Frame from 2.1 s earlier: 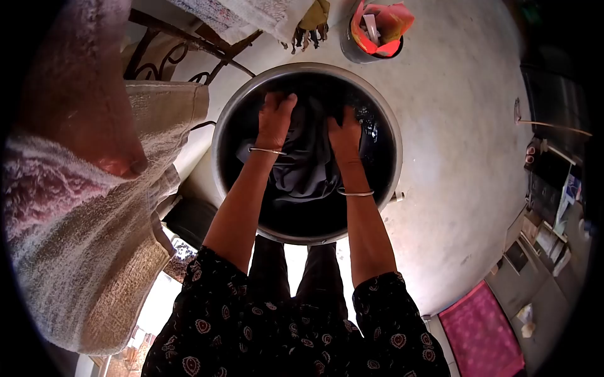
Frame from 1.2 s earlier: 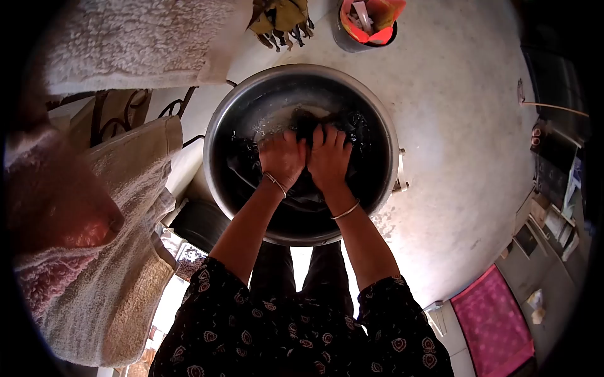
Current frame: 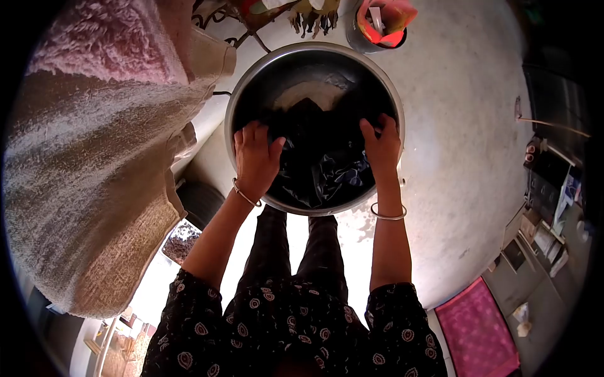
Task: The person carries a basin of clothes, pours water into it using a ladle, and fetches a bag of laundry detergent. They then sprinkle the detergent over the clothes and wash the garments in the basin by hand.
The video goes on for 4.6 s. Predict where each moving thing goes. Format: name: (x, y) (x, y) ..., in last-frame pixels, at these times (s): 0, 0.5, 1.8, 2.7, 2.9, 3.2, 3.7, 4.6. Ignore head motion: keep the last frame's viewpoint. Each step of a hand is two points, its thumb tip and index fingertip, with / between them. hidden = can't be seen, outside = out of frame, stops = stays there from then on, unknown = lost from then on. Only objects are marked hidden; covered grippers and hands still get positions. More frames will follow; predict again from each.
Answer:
dark navy garment: (316, 156) (316, 149) (316, 160) (312, 137) (312, 123) (326, 143) (332, 146) (332, 146)
left hand: (283, 139)/(267, 127) (294, 136)/(288, 117) (314, 156)/(303, 143) (304, 89)/(295, 86) (308, 123)/(299, 101) (294, 157)/(291, 141) (321, 210)/(321, 199) (457, 221)/(454, 218)
right hand: (362, 124)/(375, 121) (349, 129)/(351, 135) (332, 158)/(343, 140) (339, 103)/(353, 97) (334, 117)/(346, 97) (370, 175)/(382, 160) (418, 295)/(421, 292) (470, 293)/(470, 292)

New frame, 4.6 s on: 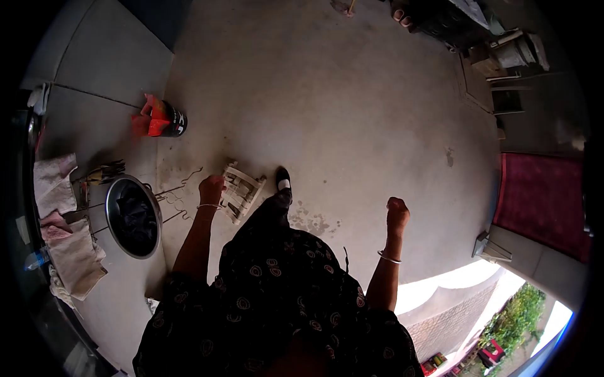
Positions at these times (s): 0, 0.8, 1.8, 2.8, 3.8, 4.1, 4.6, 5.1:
left hand: (221, 180)/(222, 179) (274, 72)/(273, 74) outside outside outside outside outside unknown
right hand: (392, 202)/(390, 201) (430, 89)/(428, 89) outside outside outside outside stops

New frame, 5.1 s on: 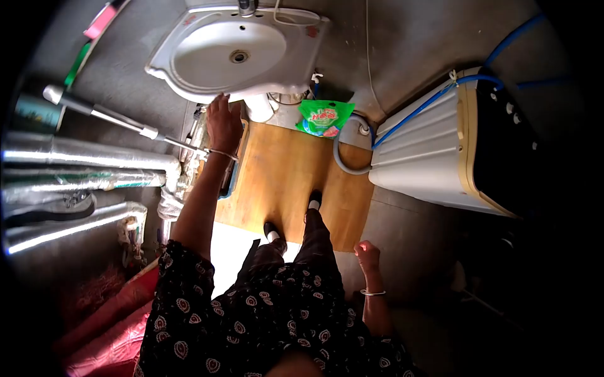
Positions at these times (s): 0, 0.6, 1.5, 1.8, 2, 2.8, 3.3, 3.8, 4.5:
green laundry detergent bag: (324, 118) (324, 118) (316, 130) (316, 148) (306, 170) (248, 287) (239, 366) outside outside
left hand: (236, 105)/(229, 97) (252, 65)/(243, 59) (262, 64)/(253, 57) (254, 68)/(242, 60) (256, 71)/(243, 58) (255, 319)/(224, 314) outside outside outside
right hand: (357, 245)/(359, 246) (357, 128)/(359, 123) (323, 128)/(323, 126) (322, 146)/(326, 145) (320, 169)/(326, 167) (252, 324)/(254, 317) outside outside outside

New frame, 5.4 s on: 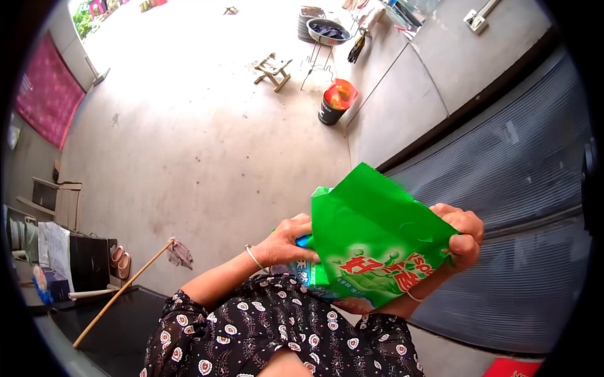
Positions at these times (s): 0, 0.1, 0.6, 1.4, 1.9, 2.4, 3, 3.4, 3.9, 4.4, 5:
green laundry detergent bag: (373, 245) (385, 199) (338, 61) (303, 17) (301, 2) (332, 17) stops
left hand: (318, 261)/(329, 234) (329, 225)/(336, 202) (298, 83)/(303, 81) (279, 18)/(283, 21) (285, 5)/(288, 7) (314, 20)/(316, 24) (322, 22)/(323, 26) stops
right hand: (454, 241)/(450, 245) (457, 182)/(451, 191) (387, 29)/(385, 36) (307, 20)/(311, 22) (300, 0)/(303, 2) (333, 15)/(334, 17) stops

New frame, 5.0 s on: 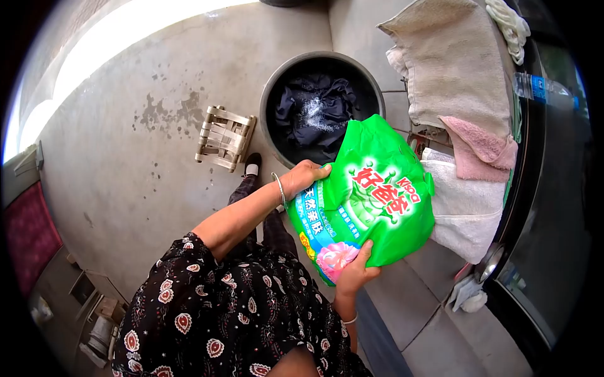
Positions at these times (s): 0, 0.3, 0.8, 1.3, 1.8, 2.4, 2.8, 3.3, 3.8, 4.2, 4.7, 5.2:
green laundry detergent bag: (363, 198) (359, 201) (357, 196) (356, 193) (354, 192) (391, 199) (483, 235) (571, 268) (551, 206) (549, 196) (558, 205) (551, 193)
left hand: (331, 168)/(333, 182) (329, 173)/(327, 186) (329, 166)/(326, 180) (327, 161)/(325, 177) (324, 162)/(321, 175) (336, 170)/(332, 173) (432, 186)/(395, 185) unknown
right hand: (368, 241)/(367, 236) (366, 239)/(363, 234) (363, 234)/(360, 230) (361, 231)/(359, 227) (361, 231)/(358, 226) (351, 243)/(357, 232) (402, 261)/(411, 248) (556, 311)/(561, 303) (532, 254)/(539, 239) (536, 212)/(535, 201) (550, 220)/(548, 210) (553, 233)/(553, 223)

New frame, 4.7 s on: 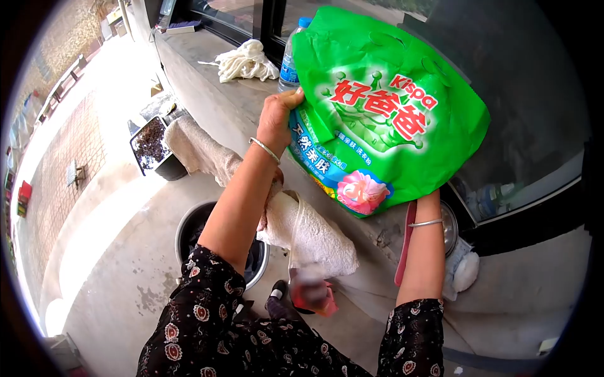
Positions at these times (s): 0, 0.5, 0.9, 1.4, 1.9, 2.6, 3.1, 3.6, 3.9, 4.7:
green laundry detergent bag: (382, 113) (372, 116) (382, 118) (378, 117) (385, 126) stops
green-handled fly swatter: hidden (324, 4) (468, 55) (578, 171) hidden hidden hidden hidden hidden hidden
left hand: (305, 89)/(316, 94) (309, 96)/(322, 94) (312, 95)/(318, 100) (294, 121)/(290, 115) (286, 140)/(283, 149) (291, 184)/(292, 162) outside unknown
right hand: (420, 127)/(411, 122) (434, 129)/(425, 123) (483, 157)/(473, 155) (497, 326)/(502, 311) outside unknown

